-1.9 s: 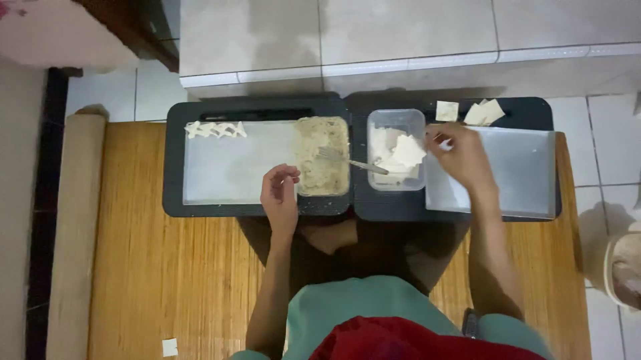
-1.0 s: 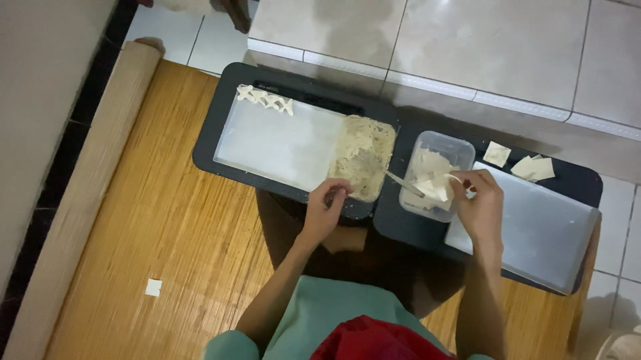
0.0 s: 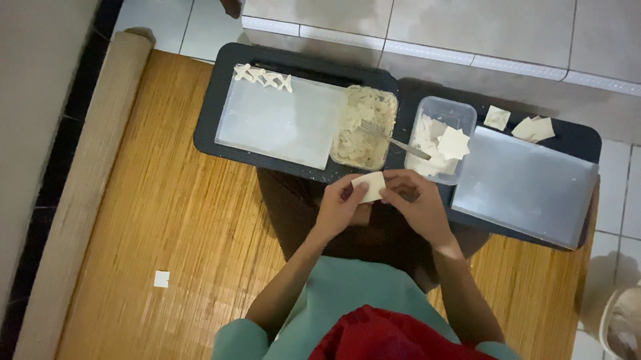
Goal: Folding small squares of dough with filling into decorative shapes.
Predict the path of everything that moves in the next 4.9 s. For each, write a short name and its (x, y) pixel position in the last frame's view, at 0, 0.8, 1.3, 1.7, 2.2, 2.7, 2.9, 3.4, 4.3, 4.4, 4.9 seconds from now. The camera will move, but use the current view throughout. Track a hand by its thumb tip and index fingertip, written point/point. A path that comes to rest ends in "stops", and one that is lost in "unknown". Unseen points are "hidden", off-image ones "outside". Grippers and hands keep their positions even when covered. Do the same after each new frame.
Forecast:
square dough wrapper: (369, 186) (358, 174) (324, 156) (328, 156) (328, 156) (327, 155) (327, 155) (337, 142) (342, 143) (342, 145) (336, 141)
metal fork: (395, 142) (395, 142) (387, 138) (382, 132) (380, 134) (401, 120) (400, 116) (381, 145) (379, 157) (379, 158) (389, 148)
left hand: (367, 186)/(371, 182) (360, 171)/(366, 166) (316, 155)/(321, 144) (322, 157)/(326, 145) (323, 157)/(327, 145) (323, 157)/(325, 144) (322, 156)/(324, 142) (322, 142)/(331, 129) (325, 146)/(333, 136) (327, 149)/(334, 139) (323, 142)/(330, 129)
right hand: (379, 190)/(382, 174) (368, 175)/(371, 163) (398, 149)/(400, 146) (388, 133)/(392, 136) (388, 136)/(387, 137) (419, 128)/(414, 124) (419, 123)/(412, 119) (399, 144)/(391, 144) (412, 165)/(395, 159) (414, 168)/(395, 160) (426, 157)/(408, 152)

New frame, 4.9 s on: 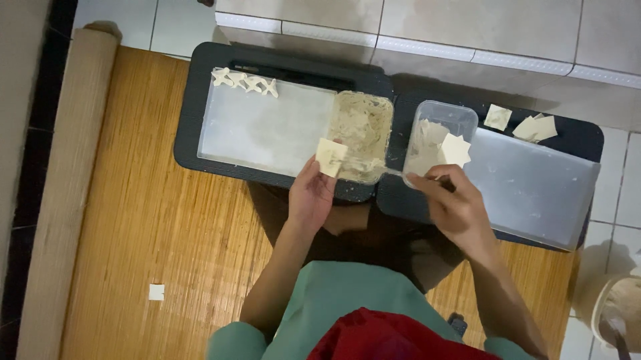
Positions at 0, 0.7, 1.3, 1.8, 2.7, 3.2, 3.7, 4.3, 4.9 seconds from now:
square dough wrapper: (330, 157) (339, 154) (346, 149) (338, 145) (305, 150) (307, 153) (308, 153) stops
metal fork: (389, 171) (393, 163) (412, 152) (382, 164) (400, 150) (382, 146) (380, 149) (380, 148) (397, 145)
left hand: (316, 160)/(323, 143) (318, 159)/(323, 144) (330, 157)/(332, 145) (324, 158)/(325, 147) (296, 161)/(293, 147) (296, 166)/(295, 148) (299, 164)/(298, 147) stops
right hand: (429, 180)/(409, 177) (434, 175)/(422, 172) (460, 163)/(444, 159) (420, 177)/(404, 174) (426, 161)/(416, 158) (391, 153)/(392, 153) (387, 152)/(387, 152) (393, 150)/(392, 150) (414, 152)/(409, 151)

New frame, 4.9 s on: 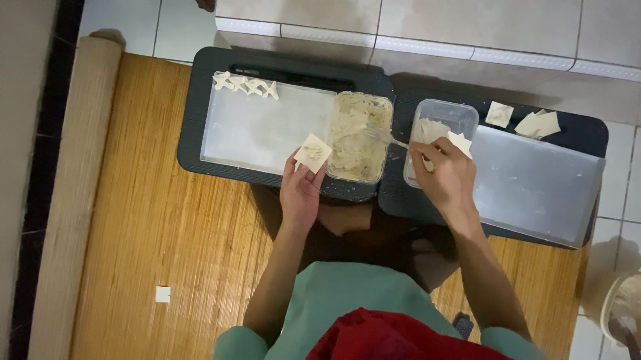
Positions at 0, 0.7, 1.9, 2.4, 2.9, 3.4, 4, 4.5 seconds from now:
square dough wrapper: (314, 153) (309, 153) (309, 154) (321, 151) (324, 147) (316, 145) (300, 151) (303, 152)
metal fork: (399, 143) (408, 131) (378, 148) (385, 153) (367, 166) (388, 157) (379, 149) (373, 154)
left hand: (304, 166)/(301, 149) (303, 167)/(299, 149) (303, 168)/(299, 150) (312, 163)/(309, 145) (315, 162)/(313, 144) (307, 158)/(305, 142) (294, 165)/(288, 146) (299, 166)/(291, 147)
right hand: (416, 150)/(411, 149) (433, 137)/(418, 139) (390, 151)/(387, 149) (405, 158)/(395, 151) (405, 169)/(387, 168) (421, 166)/(408, 168) (388, 156)/(387, 157) (387, 156)/(379, 154)

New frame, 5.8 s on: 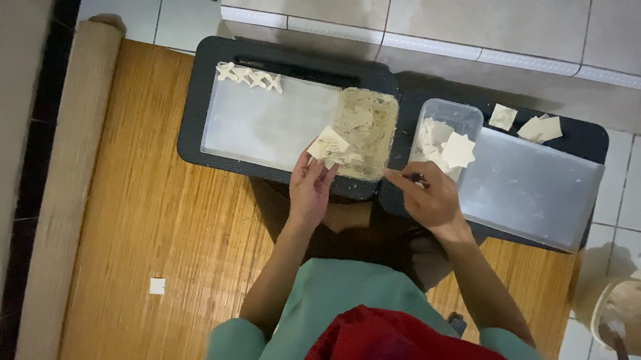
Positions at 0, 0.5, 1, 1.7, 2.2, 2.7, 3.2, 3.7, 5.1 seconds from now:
square dough wrapper: (327, 146) (317, 143) (326, 145) (326, 146) (349, 185) (349, 189) (351, 189) (352, 186) (346, 153)
metal fork: (373, 167) (394, 156) (377, 161) (388, 159) (383, 176) (390, 178) (389, 171) (387, 165) (396, 153)
left hand: (321, 161)/(317, 143) (313, 159)/(306, 137) (320, 164)/(312, 143) (319, 160)/(315, 139) (332, 182)/(349, 167) (336, 188)/(354, 162) (337, 188)/(354, 160) (332, 189)/(348, 162) (352, 176)/(324, 146)
right hand: (407, 171)/(388, 171) (429, 165)/(417, 166) (412, 167)/(398, 170) (421, 166)/(413, 167) (417, 169)/(409, 178) (424, 172)/(412, 173) (423, 165)/(415, 167) (427, 155)/(416, 164) (356, 168)/(357, 154)

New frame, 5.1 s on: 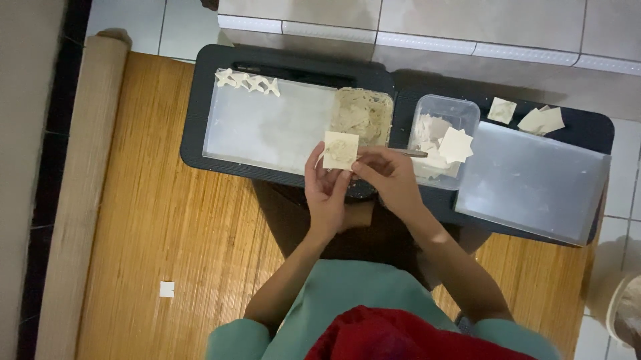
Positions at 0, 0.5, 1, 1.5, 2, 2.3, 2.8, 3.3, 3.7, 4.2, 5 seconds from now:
square dough wrapper: (340, 151) (343, 164) (350, 177) (363, 177) (382, 182) (390, 186) (390, 190) (386, 184) (399, 176) (401, 184) (407, 186)
left hand: (347, 174)/(319, 145) (348, 180)/(315, 147) (352, 187)/(313, 152) (366, 180)/(353, 165) (379, 181)/(383, 173) (386, 189)/(393, 176) (385, 190)/(393, 177) (387, 188)/(389, 171) (388, 194)/(393, 174) (392, 191)/(397, 187) (400, 191)/(401, 185)
right hand: (351, 165)/(352, 152) (357, 174)/(355, 159) (368, 186)/(365, 169) (379, 170)/(374, 164) (397, 173)/(386, 175) (408, 188)/(391, 183) (389, 198)/(390, 186) (387, 187)/(388, 181) (398, 177)/(391, 172) (400, 183)/(396, 174) (402, 189)/(399, 178)

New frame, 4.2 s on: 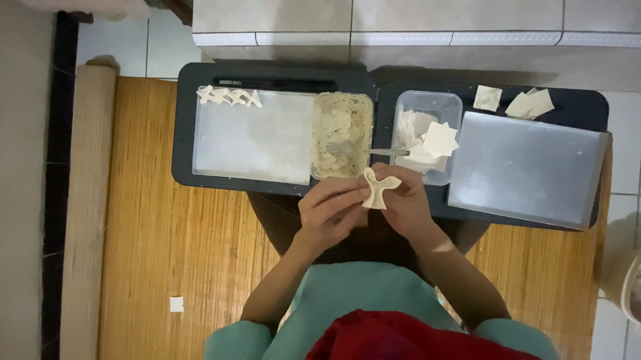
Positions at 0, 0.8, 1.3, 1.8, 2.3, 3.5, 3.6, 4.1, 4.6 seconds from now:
square dough wrapper: (378, 188) (381, 190) (382, 187) (362, 178) (367, 180) (374, 202) stops
left hand: (366, 196)/(369, 193) (373, 197)/(373, 191) (374, 193)/(373, 186) (364, 189)/(357, 185) (367, 192)/(343, 192) (367, 203)/(344, 195) (365, 202)/(344, 193) (370, 206)/(348, 192) (373, 204)/(355, 192)
right hand: (379, 186)/(375, 177) (377, 193)/(374, 182) (379, 186)/(376, 175) (365, 197)/(391, 158) (374, 185)/(367, 176) (376, 200)/(388, 194) (374, 201)/(387, 195) (377, 202)/(389, 195) (378, 201)/(388, 188)

